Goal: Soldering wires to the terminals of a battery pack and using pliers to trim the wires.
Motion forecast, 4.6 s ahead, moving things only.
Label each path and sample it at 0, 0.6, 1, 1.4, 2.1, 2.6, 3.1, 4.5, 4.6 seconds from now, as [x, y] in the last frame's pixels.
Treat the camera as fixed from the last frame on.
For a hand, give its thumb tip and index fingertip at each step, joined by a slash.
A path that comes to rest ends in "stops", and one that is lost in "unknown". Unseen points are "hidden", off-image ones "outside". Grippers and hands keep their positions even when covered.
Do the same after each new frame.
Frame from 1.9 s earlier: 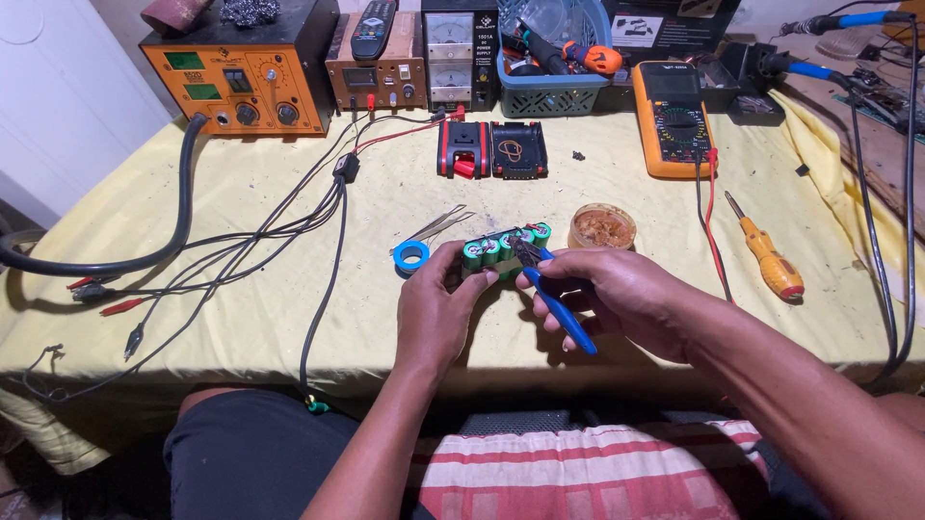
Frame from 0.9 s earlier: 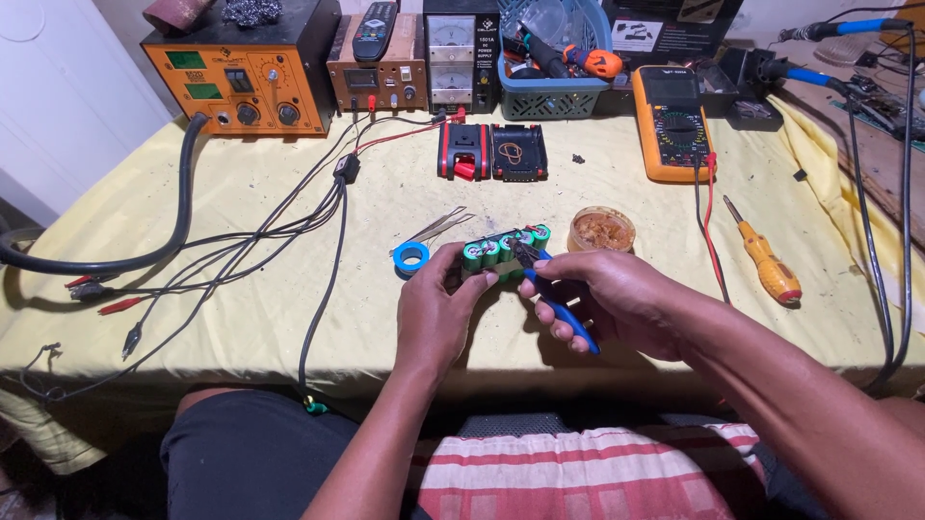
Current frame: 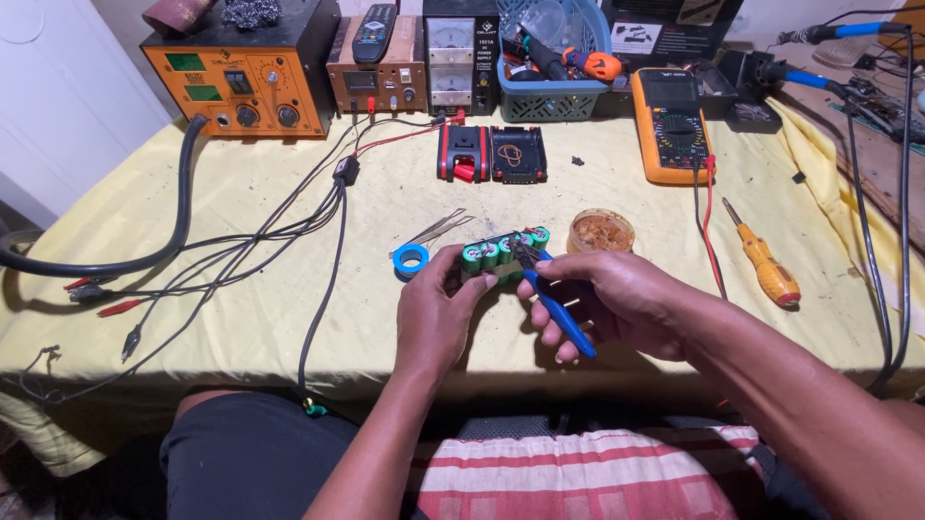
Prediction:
blue-handled cutting pliers: [546, 290] [547, 292] [548, 290] [548, 287] [546, 283] [549, 286] [553, 288] [563, 277] [562, 276]
left hand: [490, 279]/[479, 247] [489, 278]/[478, 248] [490, 279]/[479, 248] [489, 280]/[479, 248] [490, 279]/[479, 248] [489, 279]/[477, 245] [491, 275]/[474, 245] [500, 252]/[501, 247] [500, 254]/[503, 247]
right hand: [535, 271]/[529, 305] [535, 269]/[530, 303] [537, 270]/[536, 298] [535, 264]/[528, 296] [536, 269]/[536, 292] [536, 265]/[534, 297] [544, 262]/[535, 307] [544, 264]/[546, 298] [545, 256]/[549, 295]

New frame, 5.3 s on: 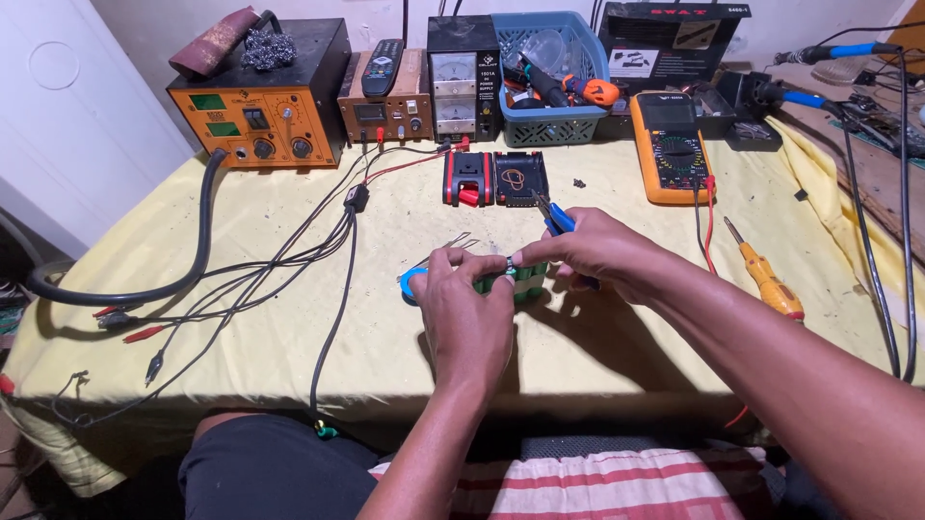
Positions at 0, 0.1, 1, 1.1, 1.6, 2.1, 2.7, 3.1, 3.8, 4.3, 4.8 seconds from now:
left hand: [500, 285]/[505, 268] [501, 288]/[507, 269] [500, 277]/[511, 261] [495, 272]/[505, 261] [501, 260]/[498, 269] [498, 257]/[496, 276] [495, 265]/[499, 276] [501, 261]/[507, 271] [486, 258]/[497, 270] [497, 268]/[502, 275] [500, 263]/[497, 268]
right hand: [517, 264]/[546, 251] [515, 265]/[543, 253] [506, 270]/[536, 256] [510, 269]/[537, 256] [515, 269]/[535, 256] [538, 254]/[545, 247] [541, 268]/[544, 259] [539, 272]/[542, 260] stops

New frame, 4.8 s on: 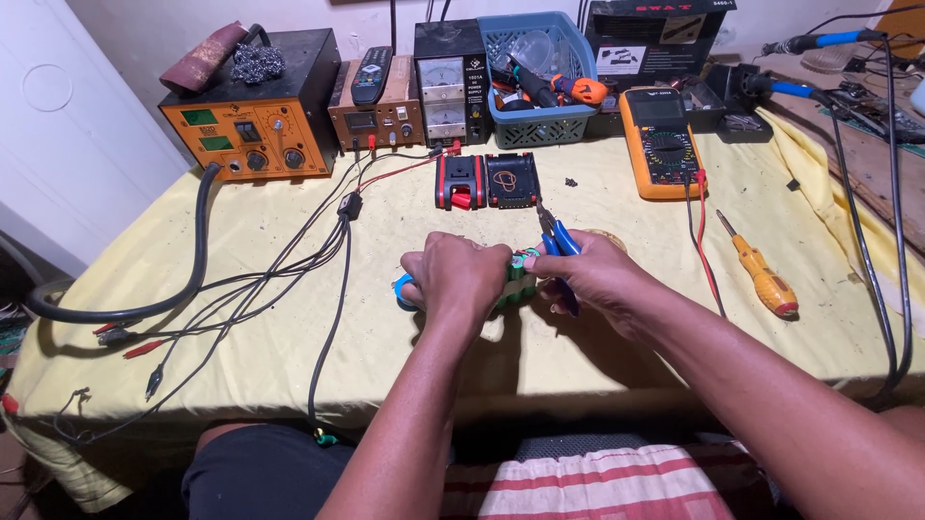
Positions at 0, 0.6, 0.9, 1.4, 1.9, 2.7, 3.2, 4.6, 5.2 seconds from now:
blue-handled cutting pliers: [558, 244] [570, 240] [561, 290] [550, 303] [548, 303] [541, 307] [539, 299] stops
left hand: [492, 265]/[490, 270] [494, 263]/[499, 283] [494, 262]/[501, 265] [508, 253]/[505, 259] stops
right hand: [526, 272]/[531, 263] [544, 251]/[542, 256] [551, 291]/[539, 303] [542, 304]/[534, 321] [543, 302]/[534, 319] [534, 308]/[526, 320] [529, 300]/[519, 317] [529, 301]/[526, 311] [529, 301]/[525, 312]

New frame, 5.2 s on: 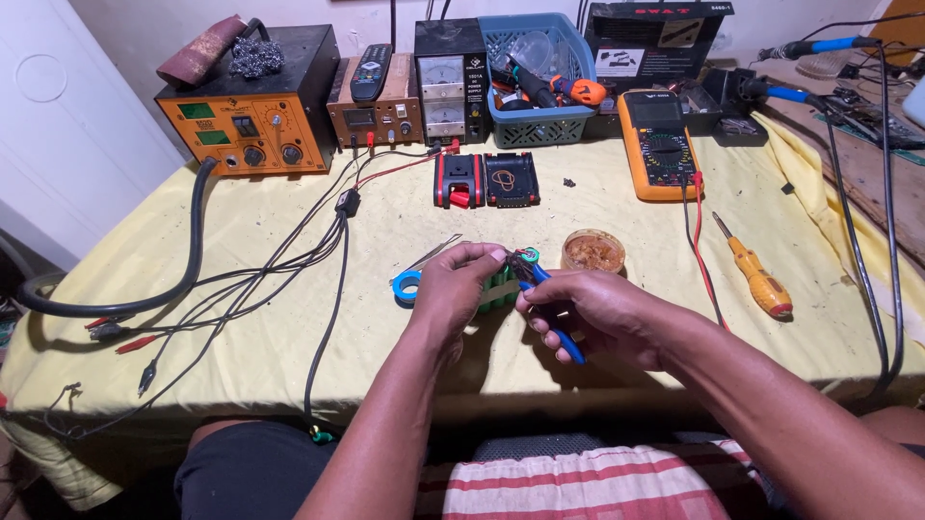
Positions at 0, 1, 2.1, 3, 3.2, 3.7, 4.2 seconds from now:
blue-handled cutting pliers: [541, 293] [530, 283] [530, 302] [529, 305] [529, 303] [526, 307] [550, 324]
left hand: [506, 258]/[503, 252] [505, 255]/[503, 249] [506, 260]/[508, 249] [500, 263]/[501, 259] [500, 262]/[502, 263] [489, 264]/[497, 266] [487, 263]/[498, 255]
right hand: [528, 299]/[523, 310] [515, 294]/[520, 310] [512, 299]/[505, 315] [517, 300]/[512, 315] [513, 301]/[507, 319] [517, 305]/[511, 324] [537, 316]/[532, 336]

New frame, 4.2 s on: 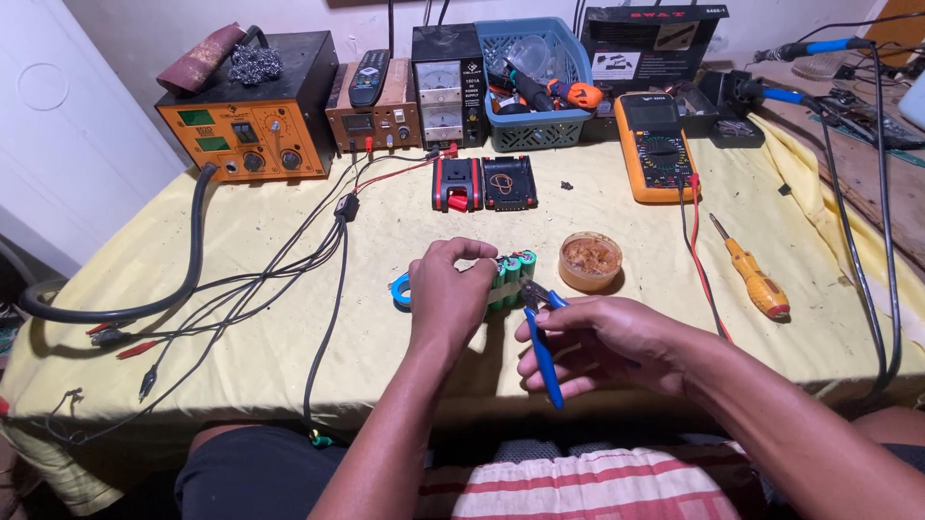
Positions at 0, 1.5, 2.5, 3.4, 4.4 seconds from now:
blue-handled cutting pliers: [546, 328] [574, 330] [655, 278] stops
left hand: [484, 268]/[495, 260] [462, 263]/[472, 269] [514, 335]/[535, 326] [506, 280]/[513, 263] [502, 283]/[495, 253]
right hand: [533, 320]/[530, 340] [567, 320]/[551, 340] [638, 285]/[656, 278] [635, 289]/[664, 266] [632, 290]/[664, 266]

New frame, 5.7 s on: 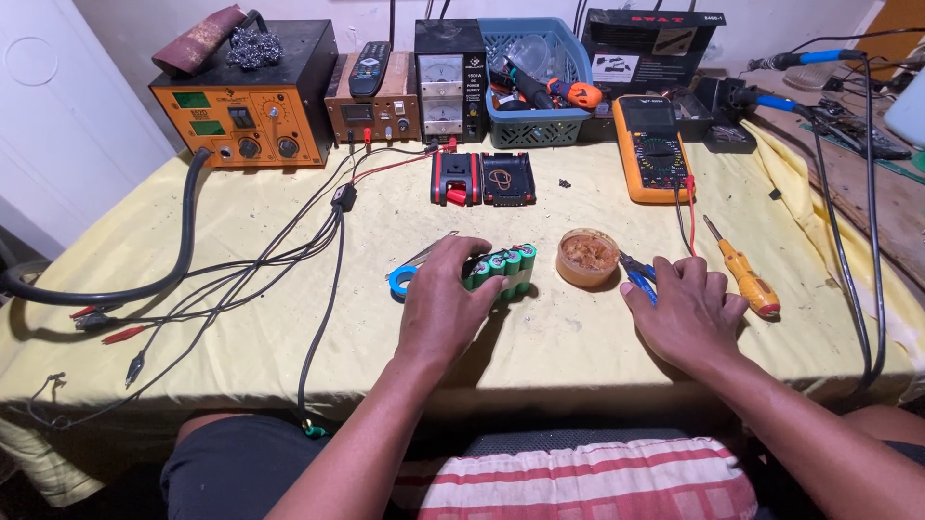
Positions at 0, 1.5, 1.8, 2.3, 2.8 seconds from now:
left hand: [499, 283]/[489, 247] [506, 277]/[481, 246] [499, 292]/[461, 251] [468, 297]/[446, 268] [475, 312]/[449, 286]
right hand: [629, 285]/[659, 266] [631, 285]/[657, 268] [635, 288]/[654, 277] [667, 202]/[675, 199] [763, 107]/[754, 112]

